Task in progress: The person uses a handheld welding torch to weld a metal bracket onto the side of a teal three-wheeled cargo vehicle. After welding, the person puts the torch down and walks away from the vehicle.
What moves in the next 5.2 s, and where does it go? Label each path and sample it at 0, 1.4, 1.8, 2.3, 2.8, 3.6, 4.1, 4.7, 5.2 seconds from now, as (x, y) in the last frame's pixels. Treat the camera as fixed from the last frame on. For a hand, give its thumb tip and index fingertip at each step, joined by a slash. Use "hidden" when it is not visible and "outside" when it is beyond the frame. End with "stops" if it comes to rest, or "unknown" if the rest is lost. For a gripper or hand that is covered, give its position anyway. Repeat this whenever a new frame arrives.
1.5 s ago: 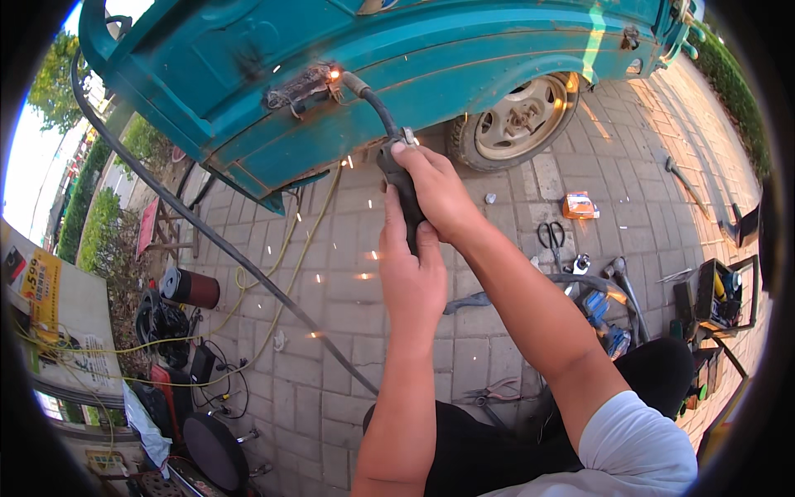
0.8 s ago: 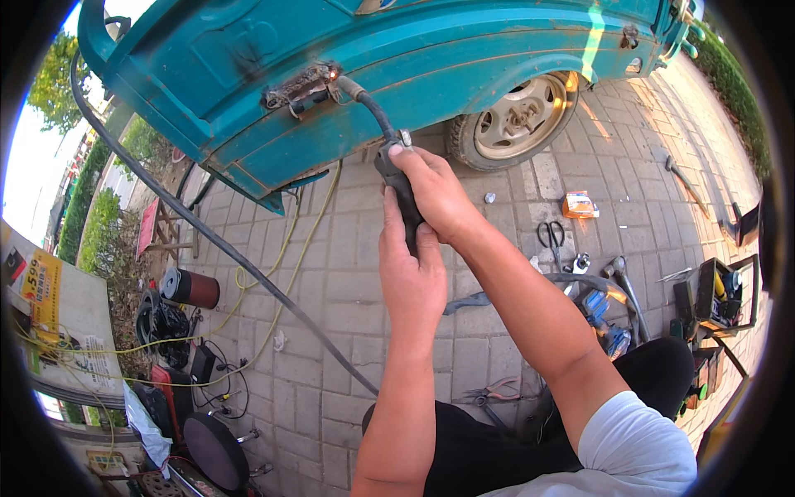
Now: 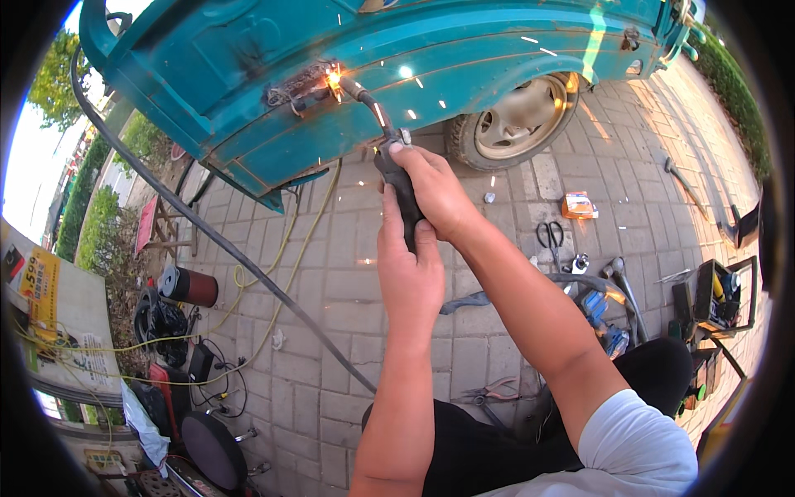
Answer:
black welding torch: (389, 157) (381, 152) (376, 150) (373, 150) (383, 156) (383, 155) (382, 155) (382, 152) (389, 154)
left hand: (422, 220)/(386, 188) (413, 215)/(381, 182) (406, 213)/(375, 181) (404, 213)/(375, 181) (415, 219)/(382, 189) (416, 220)/(382, 187) (413, 219)/(380, 186) (413, 214)/(382, 179) (425, 222)/(388, 185)
right hand: (394, 145)/(385, 169) (385, 139)/(375, 164) (378, 138)/(371, 163) (375, 138)/(369, 161) (386, 145)/(379, 170) (389, 147)/(380, 167) (389, 147)/(380, 160) (387, 143)/(378, 159) (396, 141)/(383, 163)

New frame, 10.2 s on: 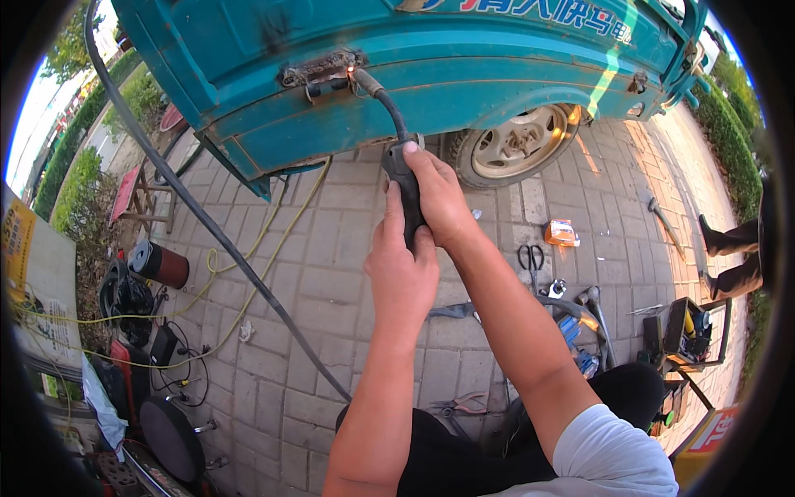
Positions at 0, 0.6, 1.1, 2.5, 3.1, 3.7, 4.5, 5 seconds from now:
black welding torch: (397, 155) (399, 157) (397, 155) (394, 153) (396, 155) (395, 151) (454, 189) (525, 227)
left hand: (424, 230)/(393, 189) (424, 232)/(393, 187) (424, 229)/(392, 187) (421, 226)/(390, 185) (422, 228)/(392, 185) (421, 224)/(389, 183) (462, 251)/(426, 208) (502, 279)/(479, 225)
right hand: (410, 144)/(393, 165) (410, 143)/(394, 167) (410, 143)/(391, 167) (407, 141)/(390, 164) (409, 142)/(390, 166) (406, 138)/(385, 159) (451, 179)/(439, 193) (522, 215)/(512, 222)

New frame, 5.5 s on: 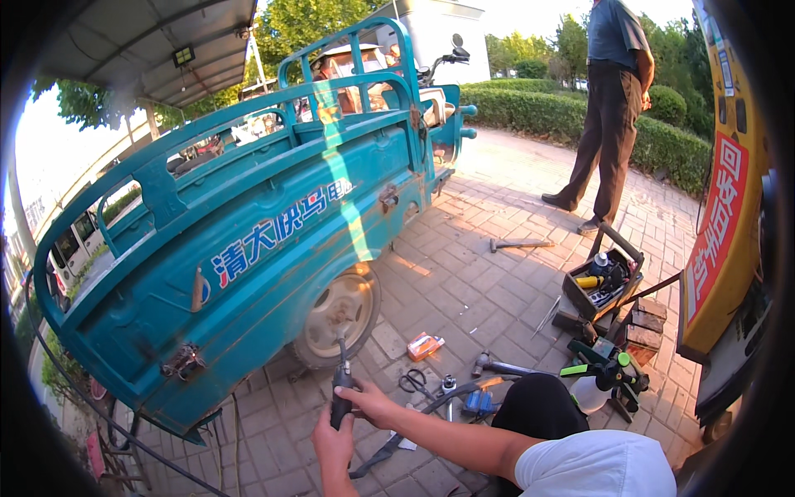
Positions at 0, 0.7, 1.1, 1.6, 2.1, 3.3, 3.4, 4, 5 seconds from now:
black welding torch: (343, 383) (328, 379) (287, 377) (248, 399) (243, 397) stops
left hand: (351, 417)/(332, 403) (341, 417)/(322, 405) (286, 420)/(269, 417) (276, 413)/(253, 410) (281, 411)/(249, 406) (274, 409)/(245, 402) stops
right hand: (336, 389)/(336, 387) (319, 396)/(318, 396) (288, 396)/(285, 399) (254, 394)/(258, 419) (246, 392)/(255, 418) (239, 393)/(249, 415) (240, 392)/(250, 415) (247, 393)/(255, 415) (247, 393)/(254, 415)

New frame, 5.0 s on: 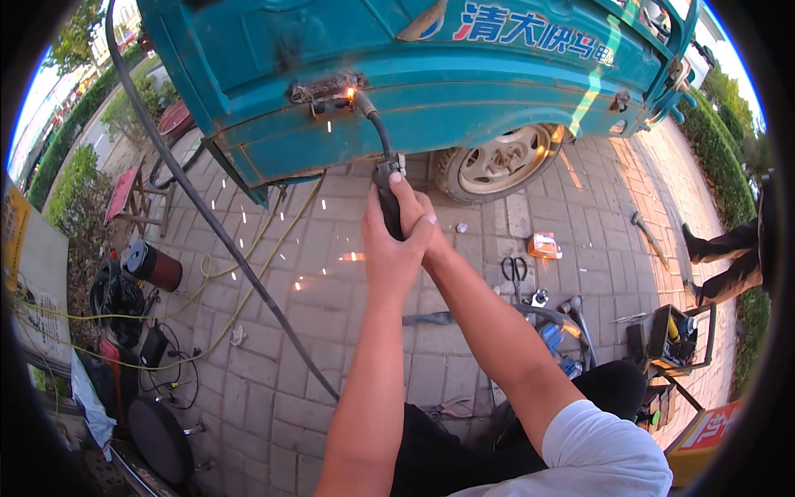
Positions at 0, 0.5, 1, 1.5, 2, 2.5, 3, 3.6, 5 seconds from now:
left hand: (437, 217)/(390, 180) (435, 210)/(394, 174) (438, 209)/(394, 176) (432, 213)/(389, 180) (427, 211)/(379, 185) (432, 220)/(377, 185) (432, 218)/(376, 181) (431, 221)/(373, 188) (430, 222)/(374, 187)

